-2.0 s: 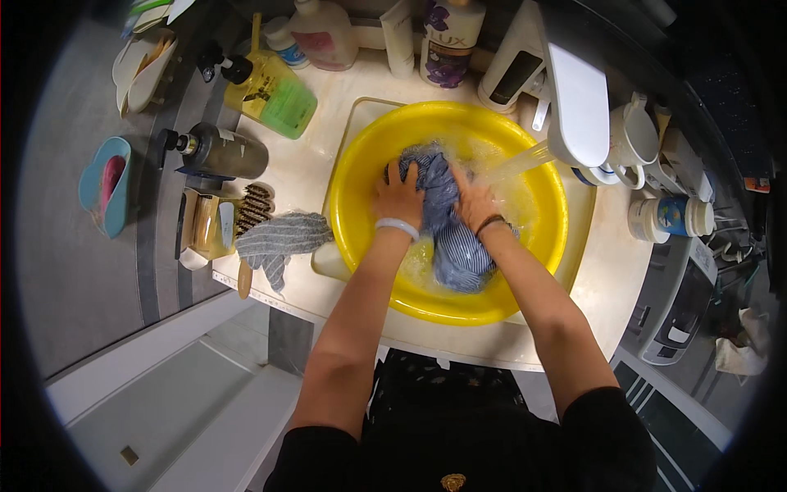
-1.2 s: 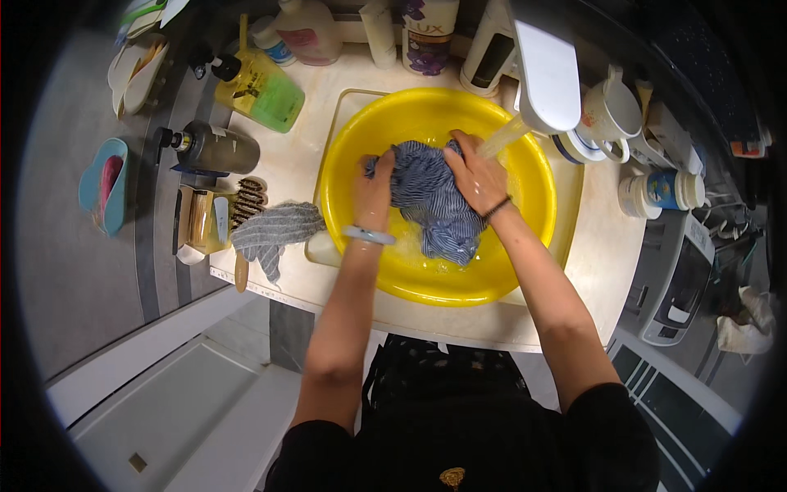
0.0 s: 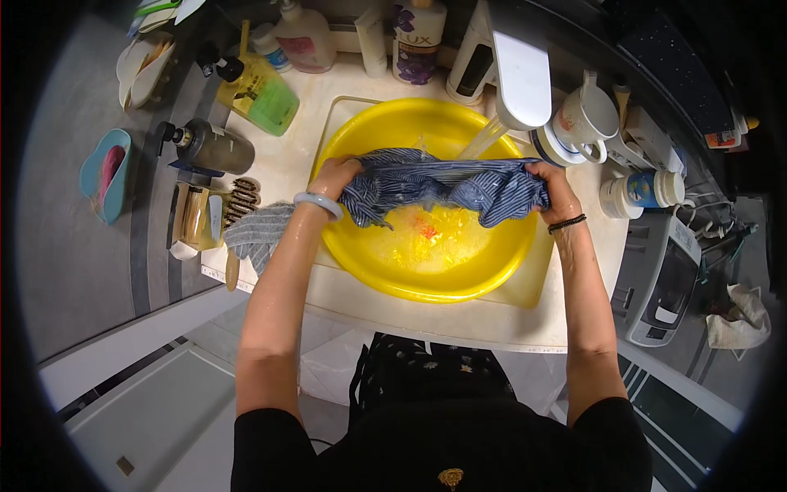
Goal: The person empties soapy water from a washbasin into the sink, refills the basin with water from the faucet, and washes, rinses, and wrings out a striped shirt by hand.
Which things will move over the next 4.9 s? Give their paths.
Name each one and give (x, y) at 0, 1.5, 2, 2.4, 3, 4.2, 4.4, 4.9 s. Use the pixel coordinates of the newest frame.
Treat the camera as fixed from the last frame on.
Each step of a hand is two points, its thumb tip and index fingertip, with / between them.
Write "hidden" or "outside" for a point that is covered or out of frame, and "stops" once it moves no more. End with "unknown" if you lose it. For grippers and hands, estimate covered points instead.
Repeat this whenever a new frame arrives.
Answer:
blue striped shirt: (440, 187) (422, 200) (431, 184) (425, 189) (436, 203) (418, 208) (415, 201) (423, 190)
left hand: (364, 169)/(367, 166) (412, 197)/(414, 182) (412, 169)/(407, 161) (414, 199)/(412, 174) (424, 191)/(419, 166) (402, 215)/(406, 190) (400, 182)/(396, 174) (304, 120)/(315, 126)
right hand: (527, 173)/(518, 172) (429, 198)/(427, 180) (460, 140)/(460, 141) (431, 202)/(430, 180) (445, 156)/(454, 154) (426, 207)/(425, 185) (424, 194)/(428, 177) (511, 205)/(504, 188)

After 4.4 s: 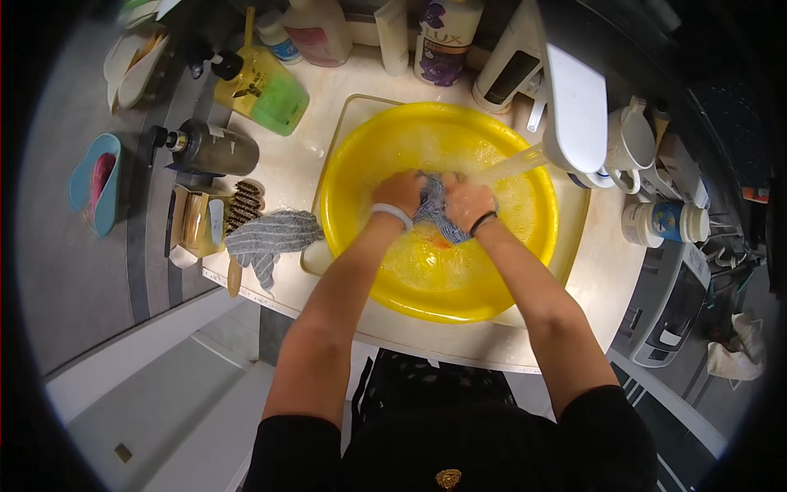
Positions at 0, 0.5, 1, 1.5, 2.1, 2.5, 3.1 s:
blue striped shirt: (434, 205) (448, 203) (469, 211) (449, 199) (505, 241) (439, 210) (469, 230)
left hand: (419, 184)/(415, 175) (320, 117)/(332, 123) (370, 154)/(355, 130) (448, 273)/(451, 259) (463, 240)/(458, 213) (388, 203)/(384, 195) (405, 225)/(408, 191)
right hand: (444, 199)/(449, 181) (538, 226)/(532, 206) (543, 202)/(542, 165) (488, 252)/(487, 236) (546, 172)/(533, 199) (480, 232)/(488, 219) (545, 195)/(545, 193)

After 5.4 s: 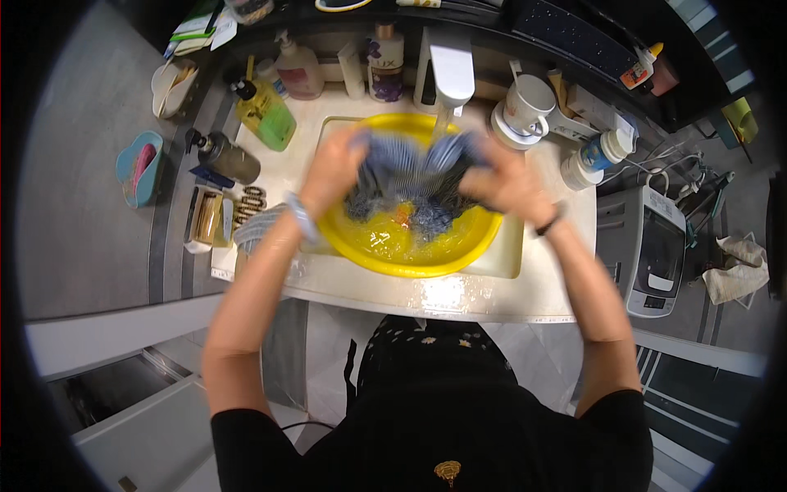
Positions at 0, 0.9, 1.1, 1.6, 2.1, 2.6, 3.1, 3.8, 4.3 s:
blue striped shirt: (412, 175) (423, 200) (427, 198) (421, 189) (428, 183) (422, 183) (417, 182) (411, 121) (429, 114)
left hand: (362, 149)/(365, 128) (383, 223)/(385, 194) (386, 220)/(389, 191) (374, 190)/(381, 170) (365, 187)/(376, 170) (366, 186)/(375, 170) (365, 172)/(374, 154) (298, 69)/(299, 50) (325, 63)/(332, 41)
right hand: (464, 186)/(471, 137) (449, 108)/(451, 95) (473, 81)/(476, 70) (434, 219)/(438, 195) (462, 98)/(471, 89) (470, 91)/(468, 90) (435, 192)/(438, 182) (563, 90)/(559, 76) (642, 82)/(640, 69)

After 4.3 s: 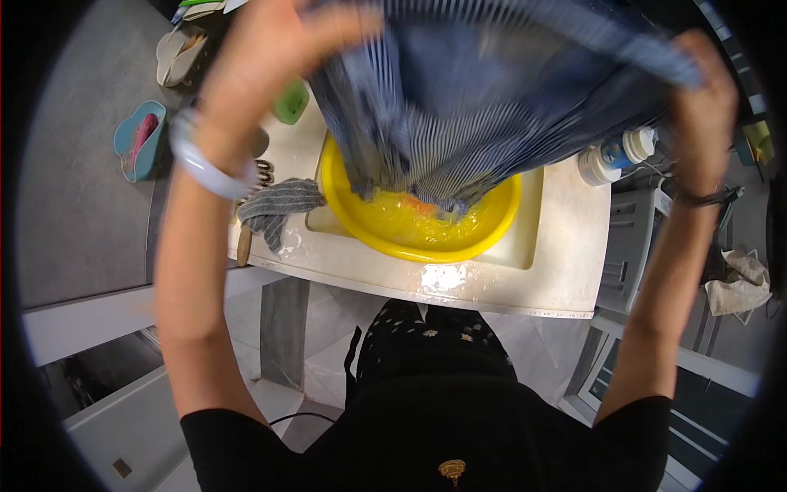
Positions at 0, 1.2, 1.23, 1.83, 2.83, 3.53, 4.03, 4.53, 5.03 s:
blue striped shirt: (473, 98) (450, 179) (452, 180) (447, 170) (476, 103) (449, 173) (452, 172) (454, 167) (426, 159)
left hand: (351, 33)/(363, 8) (437, 171)/(439, 148) (436, 173)/(438, 151) (426, 189)/(434, 170) unknown
right hand: (712, 103)/(711, 87) (471, 170)/(463, 149) (470, 173)/(461, 152) (476, 197)/(454, 165) (700, 46)/(689, 14) (454, 184)/(464, 157) (464, 169)/(468, 144) (458, 207)/(450, 178) (423, 108)/(424, 80)

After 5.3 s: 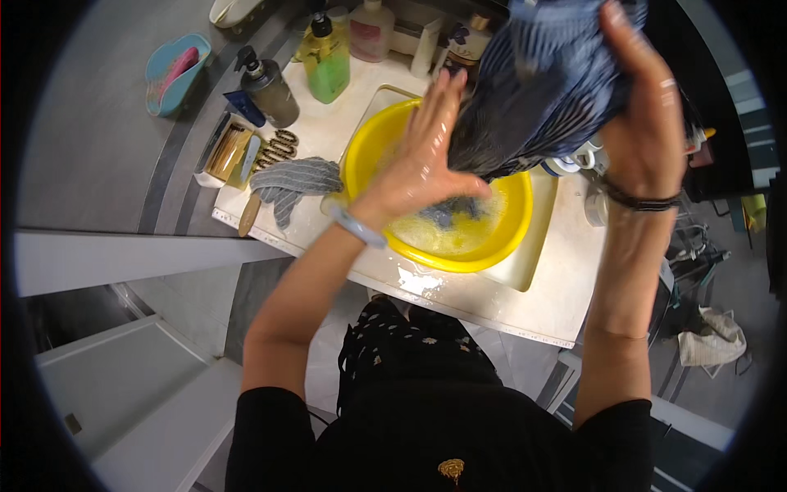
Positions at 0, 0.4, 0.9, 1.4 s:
blue striped shirt: (535, 98) (540, 167) (448, 193) (473, 159)
left hand: (489, 186)/(466, 79) (454, 167)/(448, 146) (412, 199)/(414, 183) (460, 142)/(468, 112)
right hand: (621, 12)/outside (661, 145)/(638, 128) (491, 221)/(491, 217) (523, 220)/(517, 218)

